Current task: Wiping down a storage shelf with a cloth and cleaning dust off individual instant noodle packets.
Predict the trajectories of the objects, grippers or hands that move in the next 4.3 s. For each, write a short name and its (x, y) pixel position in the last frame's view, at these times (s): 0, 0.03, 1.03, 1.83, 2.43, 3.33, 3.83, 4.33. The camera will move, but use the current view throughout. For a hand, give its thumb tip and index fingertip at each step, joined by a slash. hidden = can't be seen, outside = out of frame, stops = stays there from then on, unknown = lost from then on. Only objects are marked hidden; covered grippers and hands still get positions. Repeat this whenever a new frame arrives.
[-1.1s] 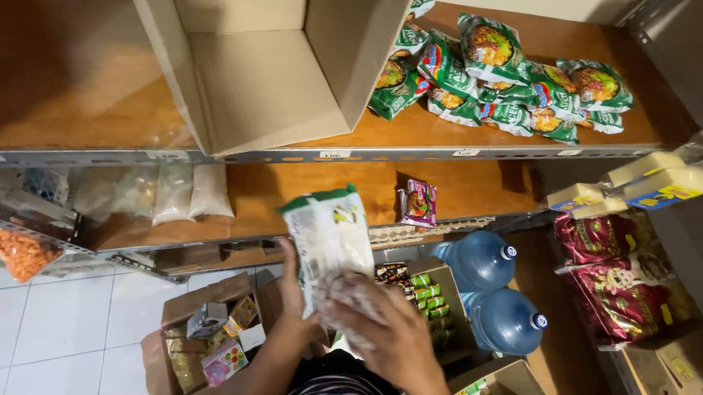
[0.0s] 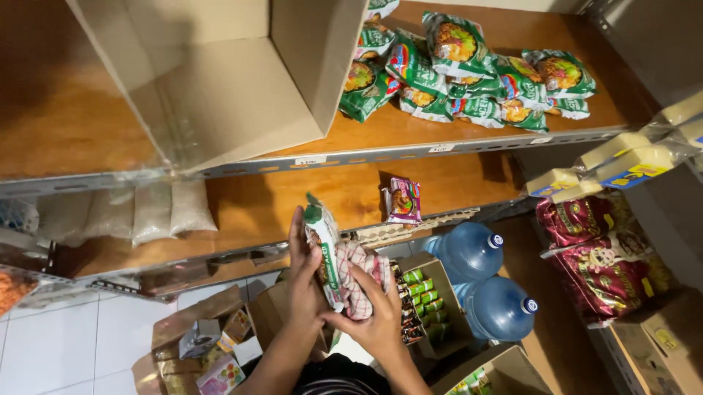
green instant noodle packet: (325, 255) (325, 256) (335, 268) (308, 237) (303, 248) (374, 280) (364, 276) (363, 268)
red and white checkered cloth: (360, 276) (361, 277) (373, 262) (349, 281) (373, 285) (406, 233) (406, 256) (406, 260)
left hand: (317, 248)/(298, 210) (319, 249)/(297, 211) (317, 265)/(316, 252) (278, 258)/(305, 236) (303, 273)/(310, 250) (372, 303)/(374, 269) (368, 292)/(365, 255) (364, 266)/(358, 238)
right hand: (327, 312)/(355, 267) (333, 309)/(356, 267) (371, 285)/(360, 253) (343, 307)/(337, 277) (364, 268)/(368, 254) (412, 261)/(401, 240) (397, 280)/(392, 249) (400, 289)/(396, 250)

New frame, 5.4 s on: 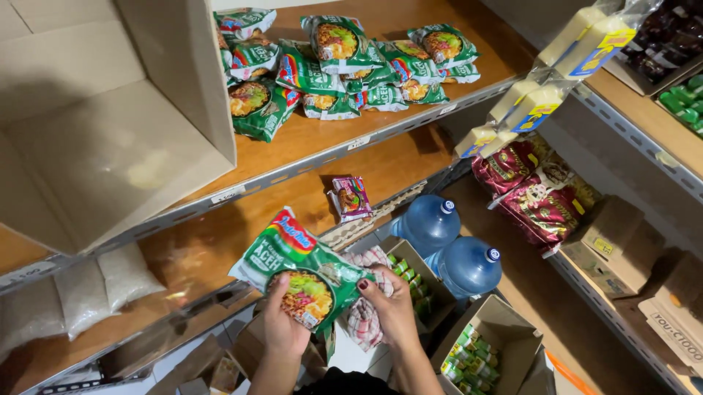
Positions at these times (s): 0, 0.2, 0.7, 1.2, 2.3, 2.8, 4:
green instant noodle packet: (297, 272) (299, 268) (319, 280) (298, 274) (319, 276) (309, 276) (277, 258)
red and white checkered cloth: (367, 302) (364, 291) (333, 341) (319, 332) (363, 317) (380, 262) (290, 271)
left hand: (285, 278)/(294, 265) (284, 274)/(296, 266) (283, 267)/(326, 267) (264, 267)/(296, 252) (286, 284)/(266, 246) (300, 301)/(291, 263) (253, 285)/(246, 257)
right hand: (361, 283)/(362, 277) (356, 276)/(360, 276) (343, 346)/(326, 334) (332, 342)/(313, 333) (346, 298)/(339, 262) (366, 275)/(365, 249) (291, 295)/(284, 269)

